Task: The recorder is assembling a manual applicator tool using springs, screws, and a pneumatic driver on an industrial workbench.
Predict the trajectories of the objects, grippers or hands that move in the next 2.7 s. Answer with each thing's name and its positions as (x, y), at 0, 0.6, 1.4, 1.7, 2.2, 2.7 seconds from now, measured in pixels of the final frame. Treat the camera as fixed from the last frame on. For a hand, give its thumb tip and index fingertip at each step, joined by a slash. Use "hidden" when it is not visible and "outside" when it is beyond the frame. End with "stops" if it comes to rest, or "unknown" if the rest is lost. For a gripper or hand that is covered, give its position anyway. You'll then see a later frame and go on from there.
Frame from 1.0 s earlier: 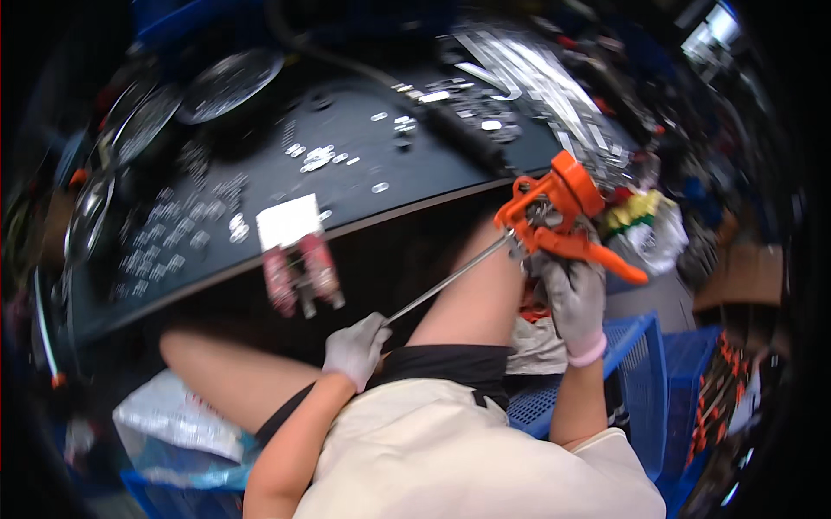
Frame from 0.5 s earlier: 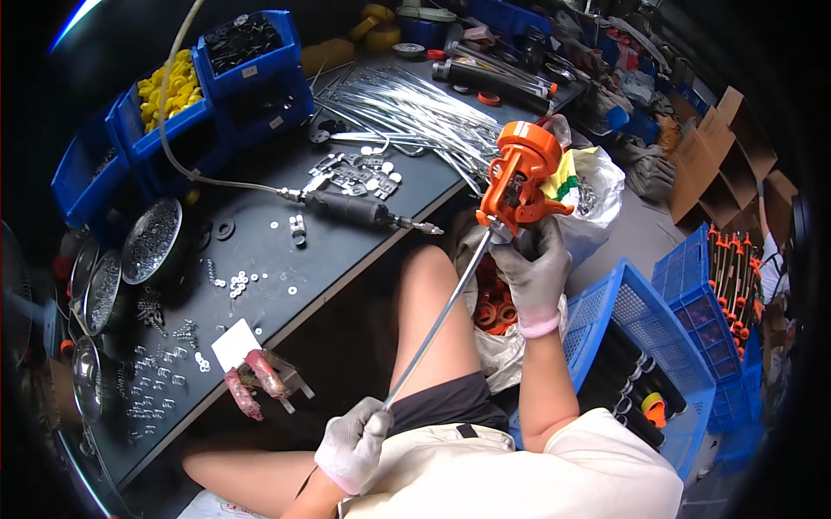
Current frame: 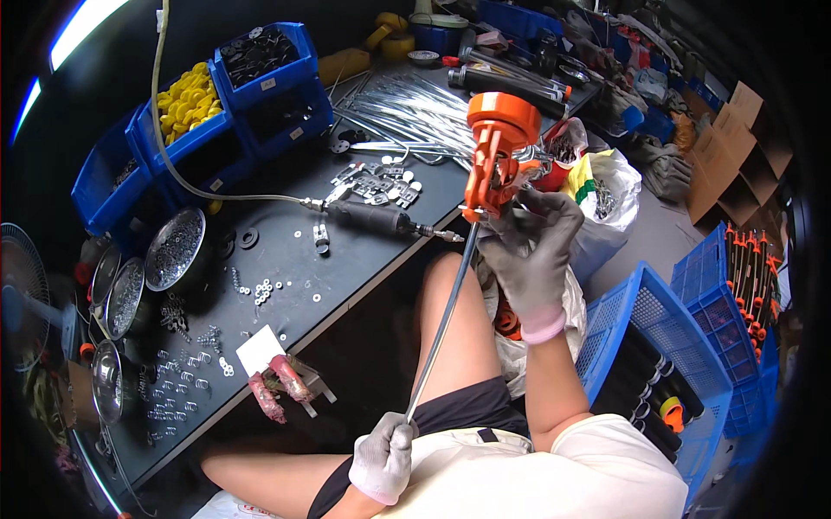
orange caulking gun frame with steel rod: (496, 153) (513, 169) (328, 303) (282, 367) (292, 397) (302, 388)
left hand: (409, 426)/(413, 432) (416, 440)/(427, 452) (301, 412)/(243, 360) (306, 380)/(257, 356) (310, 405)/(274, 382) (234, 382)/(226, 376)
right hand: (473, 244)/(529, 194) (457, 252)/(483, 195) (383, 380)/(338, 365) (330, 423)/(307, 408) (259, 256)/(254, 257) (243, 194)/(244, 189)

